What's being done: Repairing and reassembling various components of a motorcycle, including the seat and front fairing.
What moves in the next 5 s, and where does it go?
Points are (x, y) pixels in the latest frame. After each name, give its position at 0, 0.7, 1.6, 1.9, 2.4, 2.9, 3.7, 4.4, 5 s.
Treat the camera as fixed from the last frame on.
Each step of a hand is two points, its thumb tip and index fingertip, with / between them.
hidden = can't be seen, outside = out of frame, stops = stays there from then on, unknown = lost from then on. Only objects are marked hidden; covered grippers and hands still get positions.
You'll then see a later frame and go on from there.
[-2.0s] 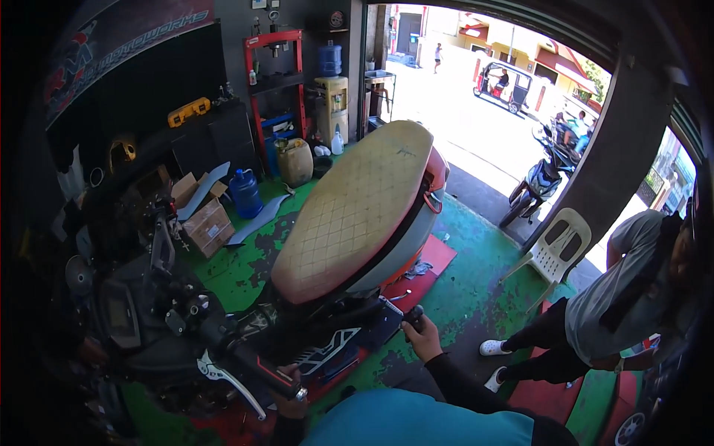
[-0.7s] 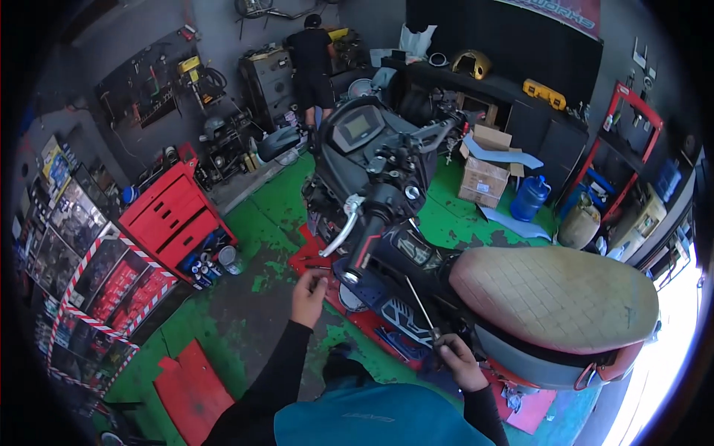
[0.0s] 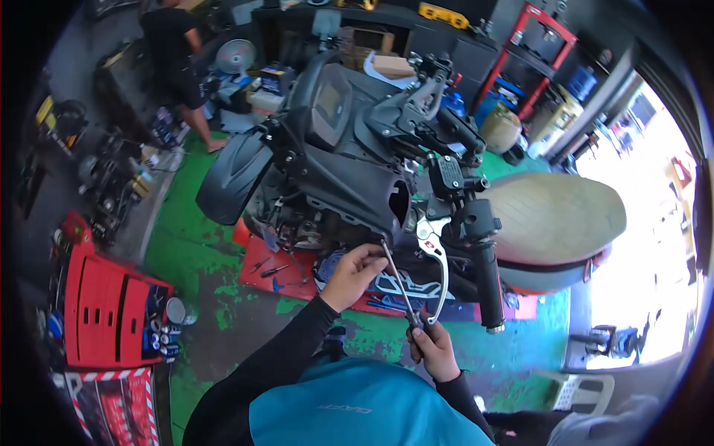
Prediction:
long screwdriver with black handle: (405, 298) (390, 299) (458, 368) (468, 369) (482, 370) (481, 384) (413, 377) (401, 347) (389, 319)
small flat dark pry tool: (374, 253) (361, 243) hidden hidden hidden hidden (299, 359) hidden hidden
left hand: (384, 261)/(389, 253) (365, 254)/(366, 229) (360, 198)/(355, 227) (359, 186)/(353, 217) (354, 192)/(349, 220) (362, 190)/(358, 218) (302, 363)/(303, 366) (301, 399)/(296, 397) (279, 443)/(268, 437)
right hand: (416, 332)/(412, 315) (398, 330)/(396, 316) (453, 381)/(450, 378) (462, 382)/(459, 379) (479, 381)/(475, 381) (475, 398)/(481, 387) (409, 383)/(413, 371) (400, 353)/(401, 358) (392, 322)/(393, 319)

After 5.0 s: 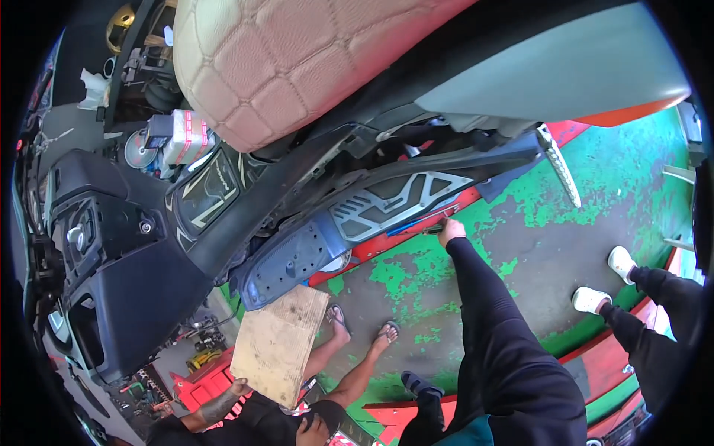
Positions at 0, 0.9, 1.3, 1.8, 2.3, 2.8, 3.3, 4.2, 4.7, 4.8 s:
left hand: outside (400, 439)/(394, 432) (397, 423)/(396, 413) (547, 349)/(539, 333) unknown
right hand: (441, 230)/(442, 224) (542, 351)/(549, 341) (586, 350)/(595, 341) (648, 300)/(650, 293) (666, 253)/(666, 247) unknown

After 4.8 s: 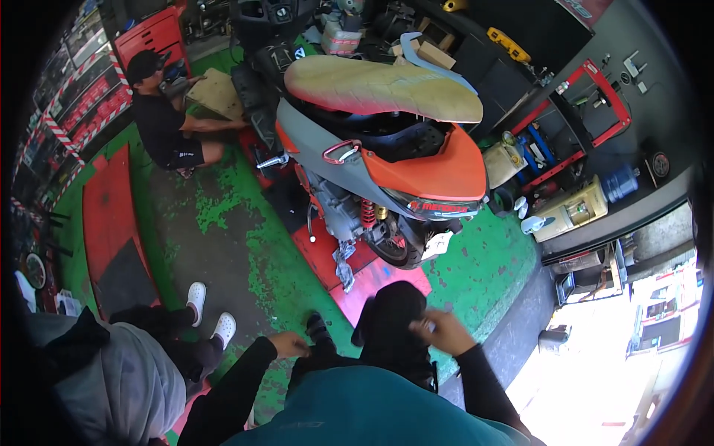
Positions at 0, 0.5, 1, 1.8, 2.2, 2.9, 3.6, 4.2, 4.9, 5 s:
orange and grey scooter with tan seat: (307, 108) (307, 108) (300, 92) (290, 93) (283, 90) (291, 89) (291, 85) (291, 78) (290, 82) (286, 84)
left hand: (305, 356)/(306, 354) (318, 251)/(332, 232) (417, 175)/(425, 156) (417, 191)/(411, 176) (420, 190)/(413, 176) (432, 219)/(423, 205) (433, 227)/(427, 206) (436, 215)/(426, 207) (428, 213)/(424, 189) (424, 209)/(420, 186)
right hand: (415, 328)/(425, 327) (446, 164)/(455, 156) (427, 157)/(432, 150) (432, 169)/(427, 159) (433, 174)/(428, 165) (445, 208)/(439, 197) (458, 216)/(459, 208) (447, 229)/(452, 219) (444, 204)/(443, 195) (442, 196)/(440, 189)

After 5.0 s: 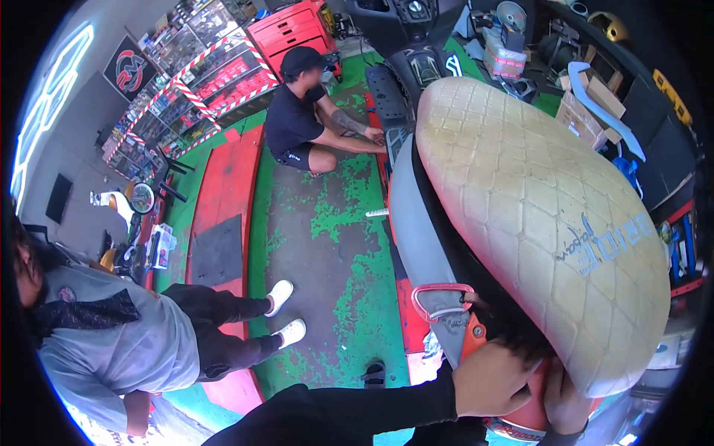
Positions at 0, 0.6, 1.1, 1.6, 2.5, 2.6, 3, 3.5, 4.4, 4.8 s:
orange and grey scooter with tan seat: (430, 103) (441, 109) (445, 116) (453, 121) stops
small flat dark pry tool: hidden hidden (305, 383) (272, 361) (272, 202) (271, 179) (278, 130) (369, 67) (393, 21) (401, 8)
left hand: (522, 386)/(541, 346) (533, 355)/(553, 318) (305, 390)/(313, 378) (277, 367)/(280, 355) (274, 198)/(275, 195) (273, 178)/(274, 173) (257, 135)/(259, 130) (260, 68)/(265, 66) (348, 14)/(356, 13) (354, 14)/(356, 11)
right hand: (563, 364)/(568, 349) (571, 323)/(575, 313) (575, 311)/(577, 306) (548, 319)/(555, 309) (260, 208)/(277, 207) (258, 189)/(273, 192) (268, 135)/(276, 134) (365, 68)/(367, 70) (386, 24)/(396, 23) (395, 13)/(400, 13)

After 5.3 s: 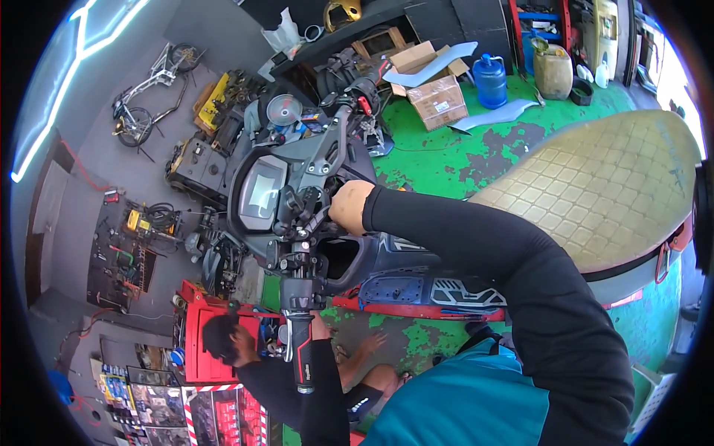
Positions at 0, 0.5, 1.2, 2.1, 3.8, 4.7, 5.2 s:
small flat dark pry tool: (344, 227) (330, 223) (345, 237) (418, 287) (354, 172) hidden hidden
left hand: (305, 290)/(295, 283) (308, 304)/(300, 297) (302, 308)/(299, 305) (309, 297)/(302, 290) (316, 308)/(307, 300) (319, 308)/(317, 304) (328, 317)/(322, 314)
right hand: (349, 222)/(346, 218) (346, 232)/(345, 230) (347, 237)/(355, 240) (419, 291)/(426, 300) (358, 191)/(361, 190) (366, 175)/(369, 173) (357, 175)/(366, 171)

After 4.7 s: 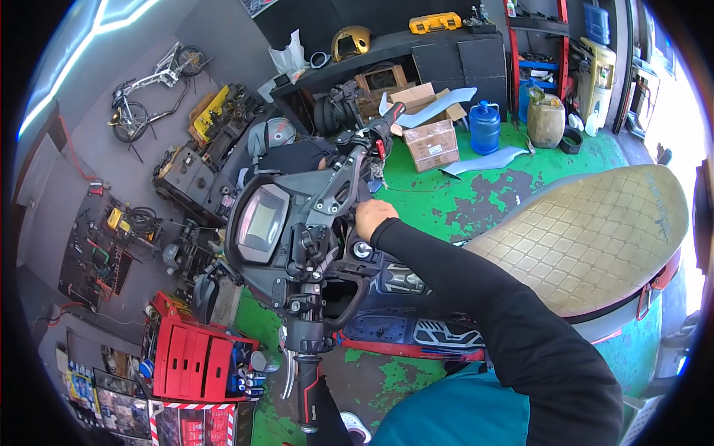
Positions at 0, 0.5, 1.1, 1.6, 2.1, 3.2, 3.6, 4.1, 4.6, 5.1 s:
small flat dark pry tool: hidden hidden (374, 223) (439, 321) hidden (300, 325) (309, 321) hidden hidden hidden
left hand: (300, 346)/(297, 341) (306, 354)/(299, 350) (291, 349)/(288, 342) (300, 358)/(294, 351) (307, 436)/(310, 433) (215, 357)/(215, 356) (208, 318)/(210, 315) (230, 250)/(235, 245) (264, 189)/(270, 188) (311, 147)/(316, 152)
right hand: (361, 219)/(365, 218) (351, 218)/(360, 214) (374, 226)/(378, 228) (438, 326)/(440, 329) (431, 371)/(442, 367) (301, 330)/(305, 328) (306, 328)/(312, 326) (290, 329)/(293, 332) (294, 255)/(300, 257) (296, 267)/(296, 274)

